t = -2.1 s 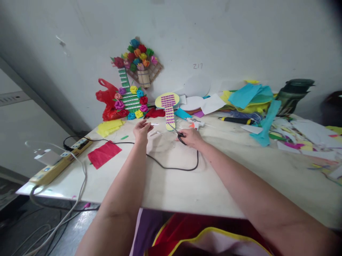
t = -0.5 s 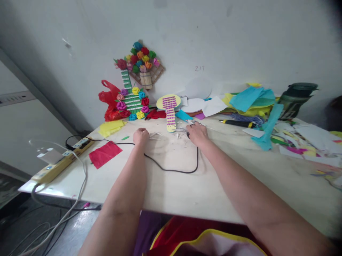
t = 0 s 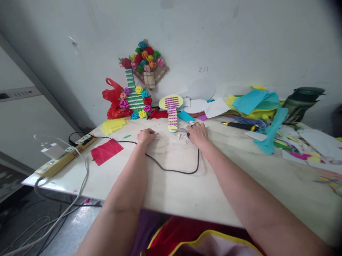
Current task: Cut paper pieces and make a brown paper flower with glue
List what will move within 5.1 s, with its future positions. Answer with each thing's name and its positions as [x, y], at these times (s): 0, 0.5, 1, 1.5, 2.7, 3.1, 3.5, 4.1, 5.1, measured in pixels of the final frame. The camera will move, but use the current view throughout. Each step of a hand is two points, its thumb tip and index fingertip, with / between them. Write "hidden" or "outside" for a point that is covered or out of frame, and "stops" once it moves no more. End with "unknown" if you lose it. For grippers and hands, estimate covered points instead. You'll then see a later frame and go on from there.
black-handled scissors: [186, 132] [185, 132] [181, 130] [179, 132] [179, 134] [179, 134] [179, 134] [179, 134] [183, 131]
right hand: [191, 132]/[188, 130] [189, 133]/[186, 129] [181, 136]/[184, 130] [180, 138]/[183, 133] [180, 138]/[183, 134] [181, 138]/[183, 134] [181, 139]/[183, 134] [181, 139]/[183, 133] [185, 135]/[186, 129]

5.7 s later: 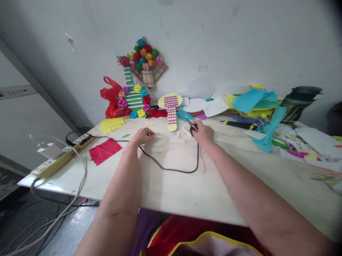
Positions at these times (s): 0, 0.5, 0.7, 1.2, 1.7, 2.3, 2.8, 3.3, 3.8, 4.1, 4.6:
black-handled scissors: [191, 124] [177, 138] [175, 141] [178, 144] stops
narrow white paper strip: [158, 134] [157, 134] [157, 134] [157, 127] [160, 121] [174, 131] [177, 129] [177, 129] [177, 128] [177, 128] [178, 134]
left hand: [152, 137]/[155, 135] [154, 138]/[154, 137] [153, 137]/[153, 136] [158, 130]/[158, 130] [162, 126]/[161, 127] [174, 135]/[172, 134] [174, 136]/[173, 135] [175, 136]/[175, 134] [177, 136]/[176, 133] [177, 135]/[176, 133] [179, 138]/[178, 135]
right hand: [192, 129]/[193, 123] [181, 142]/[180, 140] [181, 144]/[180, 143] [189, 132]/[188, 133] [186, 129]/[185, 130] [175, 132]/[176, 135] [175, 133]/[177, 135] [176, 133]/[178, 135] [177, 132]/[178, 134] [176, 132]/[177, 130] [177, 128]/[181, 132]

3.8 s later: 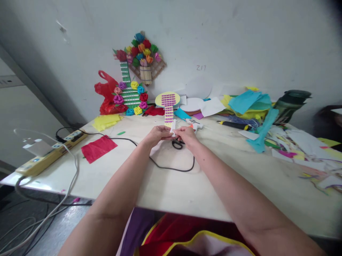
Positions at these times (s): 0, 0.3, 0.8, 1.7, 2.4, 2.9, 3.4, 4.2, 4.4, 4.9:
black-handled scissors: [176, 143] [176, 143] [176, 143] [176, 143] [174, 141] [173, 141] [177, 134] [171, 131] stops
narrow white paper strip: [174, 127] [174, 126] [175, 132] [175, 131] [160, 122] [156, 120] [157, 121] [164, 124] stops
small white paper piece: [173, 133] [173, 133] [176, 135] [176, 135] [162, 128] [159, 127] [159, 127] [165, 131] stops
left hand: [174, 134]/[173, 131] [174, 134]/[173, 131] [176, 137]/[175, 134] [179, 134]/[177, 134] [164, 126]/[164, 126] [160, 125]/[160, 125] [160, 126]/[160, 125] [165, 129]/[166, 128] stops
right hand: [173, 130]/[175, 133] [173, 130]/[174, 129] [174, 127]/[177, 130] [174, 126]/[177, 129] [179, 142]/[176, 137] [182, 144]/[176, 140] [179, 138]/[178, 135] [168, 136]/[172, 134] stops

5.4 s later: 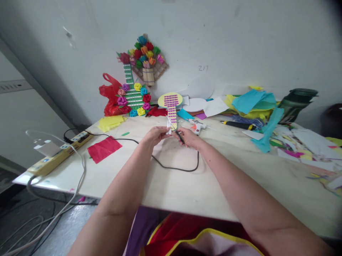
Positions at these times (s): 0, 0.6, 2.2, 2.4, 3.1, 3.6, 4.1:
black-handled scissors: [177, 133] [176, 133] [181, 128] [181, 127] [185, 124] [186, 124] [184, 124]
narrow white paper strip: [169, 124] [168, 125] [168, 130] [173, 132] [158, 131] [159, 130] hidden
small white paper piece: [169, 131] [168, 131] [168, 134] [173, 136] [177, 133] stops
left hand: [169, 129]/[171, 128] [168, 130]/[169, 128] [171, 131]/[169, 130] [176, 134]/[174, 134] [156, 130]/[154, 129] [152, 125]/[152, 124] [176, 133]/[176, 136]
right hand: [171, 135]/[173, 135] [169, 135]/[173, 137] [176, 131]/[178, 127] [176, 129]/[178, 126] [179, 127]/[184, 124] [181, 128]/[184, 124] [177, 128]/[181, 123]

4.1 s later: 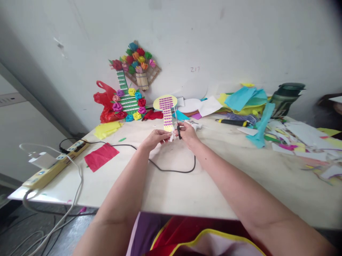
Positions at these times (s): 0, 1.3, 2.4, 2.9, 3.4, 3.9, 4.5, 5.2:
black-handled scissors: [178, 126] [173, 130] [169, 133] [169, 133] [169, 133] [171, 134] stops
small white paper piece: [172, 136] [160, 123] [157, 123] [156, 123] [157, 124] [158, 124] [159, 126] [161, 126]
left hand: [171, 135]/[172, 138] [163, 128]/[163, 128] [159, 128]/[157, 127] [158, 128]/[156, 127] [159, 129]/[157, 129] [160, 130]/[158, 128] [162, 131]/[157, 125] [163, 131]/[157, 126]
right hand: [173, 130]/[177, 125] [169, 133]/[170, 129] [168, 140]/[170, 132] [169, 141]/[171, 131] [168, 141]/[172, 132] [169, 142]/[172, 133] [171, 142]/[172, 133] [172, 141]/[172, 132]

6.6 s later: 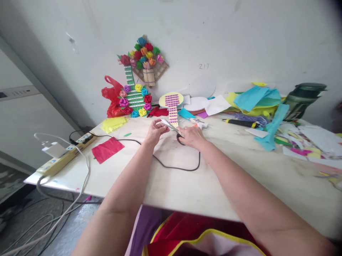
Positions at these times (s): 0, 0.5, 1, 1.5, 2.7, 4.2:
left hand: [168, 127]/[161, 121] [168, 127]/[161, 121] [167, 127]/[161, 121] [169, 128]/[164, 122] [170, 129]/[169, 125] [173, 130]/[173, 127]

